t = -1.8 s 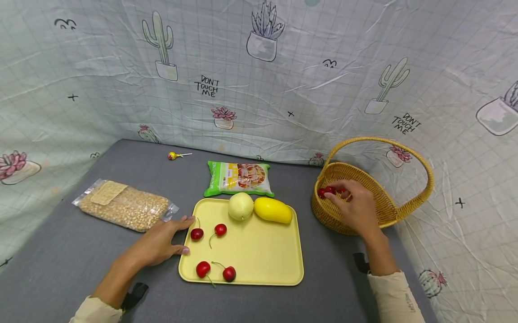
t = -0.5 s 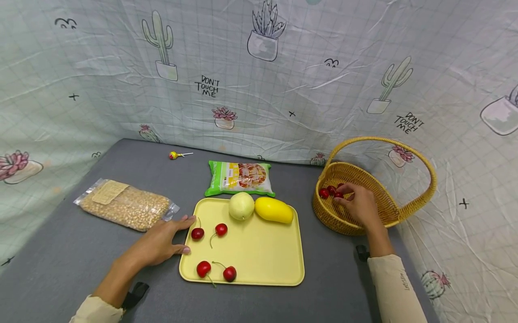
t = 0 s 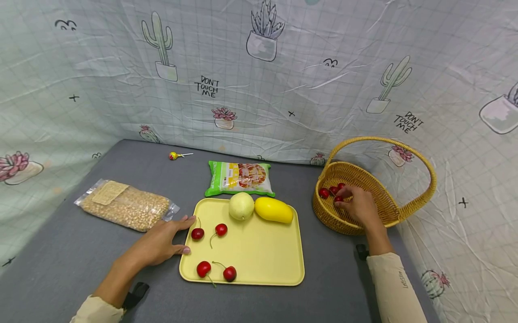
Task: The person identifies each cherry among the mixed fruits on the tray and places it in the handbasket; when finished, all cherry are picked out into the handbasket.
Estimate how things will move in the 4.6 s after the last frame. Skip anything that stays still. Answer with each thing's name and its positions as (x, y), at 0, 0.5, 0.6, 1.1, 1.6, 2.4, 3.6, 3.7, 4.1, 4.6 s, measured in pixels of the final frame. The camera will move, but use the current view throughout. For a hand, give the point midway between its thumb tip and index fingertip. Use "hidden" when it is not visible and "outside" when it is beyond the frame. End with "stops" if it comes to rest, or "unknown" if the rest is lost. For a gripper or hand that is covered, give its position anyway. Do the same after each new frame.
red cherry with dark patch: (230, 274) (230, 274) (230, 274) (230, 274) (230, 274) (230, 274) (231, 275) (231, 275) (234, 274) (244, 255)
right hand: (336, 201) (335, 201) (335, 199) (337, 190) (309, 202) (244, 266) (229, 281) (229, 280) (232, 279) (241, 262)

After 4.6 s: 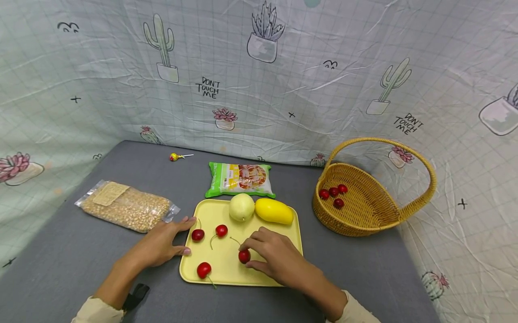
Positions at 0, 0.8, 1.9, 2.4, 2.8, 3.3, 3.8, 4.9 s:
red cherry with dark patch: (244, 256) (276, 222) (318, 199) (330, 195) (337, 192) (344, 190) (344, 194) (352, 200)
right hand: (242, 262) (274, 226) (316, 203) (329, 198) (336, 195) (341, 192) (344, 194) (351, 199)

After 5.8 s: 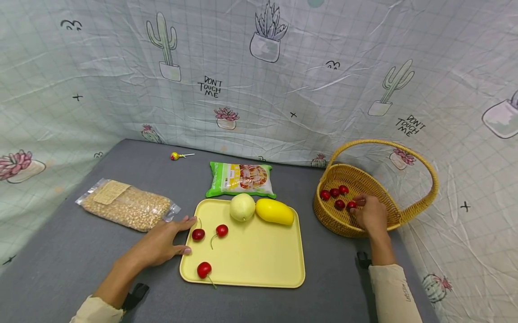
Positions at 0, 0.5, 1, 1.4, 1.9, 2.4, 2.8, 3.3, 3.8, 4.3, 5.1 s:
red cherry with curved stem: (222, 231) (222, 231) (222, 231) (222, 231) (222, 231) (222, 231) (222, 231) (222, 231) (222, 231) (222, 232) (232, 238)
right hand: (351, 205) (355, 191) (345, 188) (315, 194) (281, 209) (257, 222) (241, 227) (228, 232) (225, 236) (222, 238) (226, 243)

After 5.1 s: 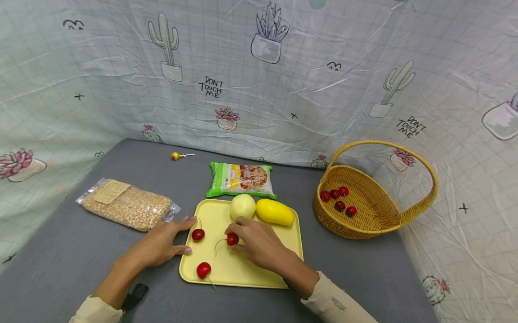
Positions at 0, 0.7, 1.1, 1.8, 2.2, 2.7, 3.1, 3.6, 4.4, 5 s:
red cherry with curved stem: (232, 239) (249, 225) (263, 215) (294, 198) (312, 193) (327, 192) (338, 192) (347, 193) (359, 191) (360, 190)
right hand: (226, 244) (240, 230) (256, 217) (286, 200) (306, 194) (323, 191) (335, 191) (344, 190) (356, 188) (357, 188)

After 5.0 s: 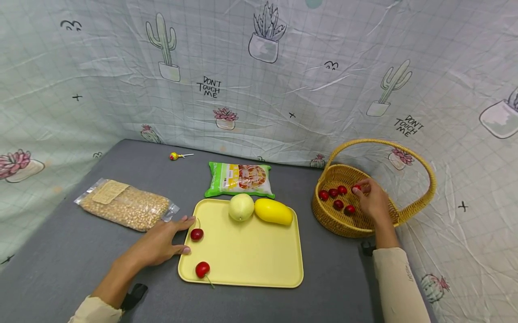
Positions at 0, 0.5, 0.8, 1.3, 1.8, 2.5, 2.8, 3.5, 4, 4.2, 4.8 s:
right hand: (355, 187) (352, 193) (353, 194) (356, 187) (354, 178) (314, 190) (289, 201) (240, 235) (216, 255) (209, 261) (197, 268)

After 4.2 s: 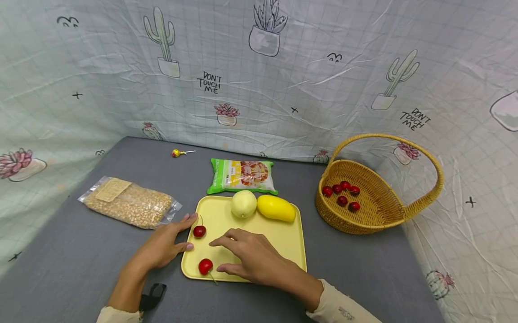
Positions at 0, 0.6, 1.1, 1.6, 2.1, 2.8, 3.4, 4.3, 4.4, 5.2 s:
bright red cherry: (206, 266) (206, 266) (205, 266) (207, 264) (207, 260) (198, 268) (200, 268) (232, 231) (239, 227) (290, 198)
right hand: (211, 259) (199, 265) (197, 267) (202, 269) (206, 259) (195, 270) (196, 270) (230, 234) (237, 230) (289, 200)

